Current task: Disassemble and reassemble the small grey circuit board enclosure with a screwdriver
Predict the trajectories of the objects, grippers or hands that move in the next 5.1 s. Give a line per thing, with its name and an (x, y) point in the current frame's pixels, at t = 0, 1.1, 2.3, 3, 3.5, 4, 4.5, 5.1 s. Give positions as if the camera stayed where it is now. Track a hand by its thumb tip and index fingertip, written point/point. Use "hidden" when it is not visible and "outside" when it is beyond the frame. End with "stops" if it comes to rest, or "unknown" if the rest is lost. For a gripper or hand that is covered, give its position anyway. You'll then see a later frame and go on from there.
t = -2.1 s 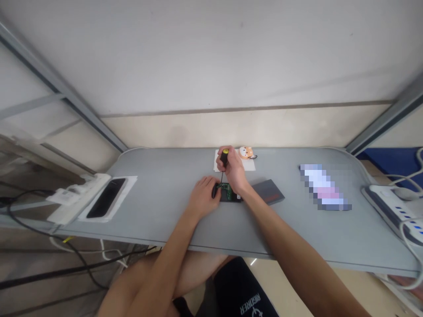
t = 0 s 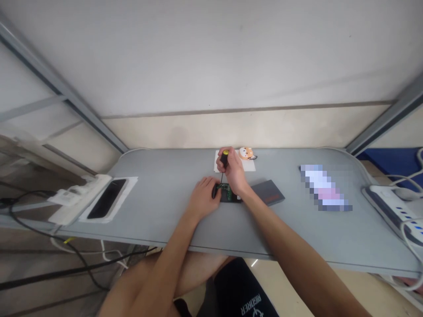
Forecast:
black and yellow screwdriver: (224, 163) (225, 163) (226, 162) (226, 162) (225, 163) (229, 160) (252, 151) (272, 148)
left hand: (219, 189)/(221, 186) (218, 190)/(220, 187) (219, 190)/(221, 187) (218, 190)/(221, 186) (218, 190)/(220, 187) (218, 188)/(220, 186) (223, 175)/(224, 176) (236, 175)/(236, 169)
right hand: (231, 148)/(221, 156) (233, 148)/(222, 155) (233, 146)/(223, 154) (233, 147)/(223, 154) (231, 147)/(223, 155) (238, 142)/(229, 151) (266, 132)/(258, 142) (281, 131)/(277, 142)

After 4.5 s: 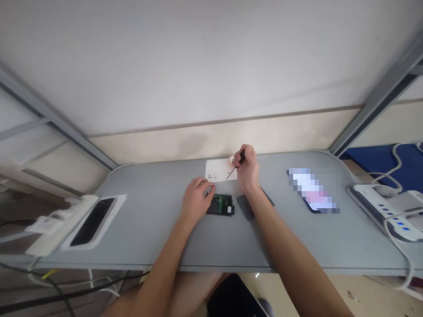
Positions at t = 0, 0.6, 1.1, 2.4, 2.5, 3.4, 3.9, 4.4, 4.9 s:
black and yellow screwdriver: (239, 162) (258, 157) (269, 161) (247, 188) (248, 188) (252, 186) stops
green circuit board: (221, 203) (221, 203) (224, 197) (230, 223) stops
grey enclosure base: (219, 207) (219, 207) (221, 201) (218, 196) stops
grey enclosure cover with red lettering: (254, 204) (254, 204) (254, 204) (244, 193) stops
left hand: (214, 186)/(215, 187) (227, 185)/(227, 179) (229, 205)/(230, 187) (212, 194)/(214, 192) (212, 194)/(214, 192) (202, 191)/(205, 187) stops
right hand: (250, 143)/(244, 152) (265, 141)/(263, 151) (262, 152)/(260, 159) (233, 188)/(236, 189) (234, 189)/(236, 190) (246, 189)/(237, 183) (249, 189)/(239, 186) stops

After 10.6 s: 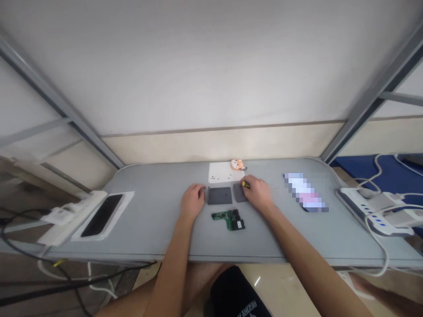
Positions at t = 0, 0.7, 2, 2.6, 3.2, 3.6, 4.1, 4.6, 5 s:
black and yellow screwdriver: (251, 185) (251, 185) (251, 184) (251, 184) (251, 184) (251, 185) (252, 185) (254, 225) (248, 204)
green circuit board: (231, 219) (231, 219) (231, 219) (231, 219) (231, 219) (231, 219) (231, 219) (231, 220) (225, 199)
left hand: (200, 191)/(206, 189) (206, 188)/(203, 199) (203, 189)/(204, 195) (203, 188)/(204, 193) (202, 191)/(205, 184) (201, 189)/(205, 188) (210, 194)/(206, 203) (203, 195)/(208, 189) (205, 195)/(208, 190)
right hand: (247, 187)/(241, 186) (248, 187)/(241, 186) (247, 186)/(241, 186) (247, 187)/(241, 186) (247, 187)/(240, 186) (247, 187)/(241, 186) (248, 186)/(242, 185) (236, 238)/(232, 215) (231, 209)/(229, 198)

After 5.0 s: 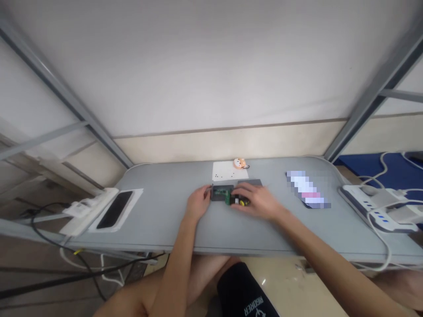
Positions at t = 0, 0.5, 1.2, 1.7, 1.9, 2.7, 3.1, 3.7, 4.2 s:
black and yellow screwdriver: (250, 199) (246, 190) (244, 191) (242, 191) (247, 187) (250, 166) (249, 167) (255, 166) (246, 169)
left hand: (209, 192)/(212, 187) (210, 192)/(214, 186) (210, 191)/(214, 188) (211, 190)/(213, 188) (210, 187)/(212, 184) (233, 201)/(233, 186) (233, 202)/(233, 186) (233, 201)/(233, 186) (222, 188)/(222, 184)
right hand: (233, 204)/(232, 194) (231, 196)/(230, 188) (228, 197)/(228, 190) (231, 202)/(229, 191) (237, 188)/(233, 183) (250, 159)/(248, 166) (250, 158)/(248, 167) (258, 156)/(255, 173) (249, 157)/(245, 171)

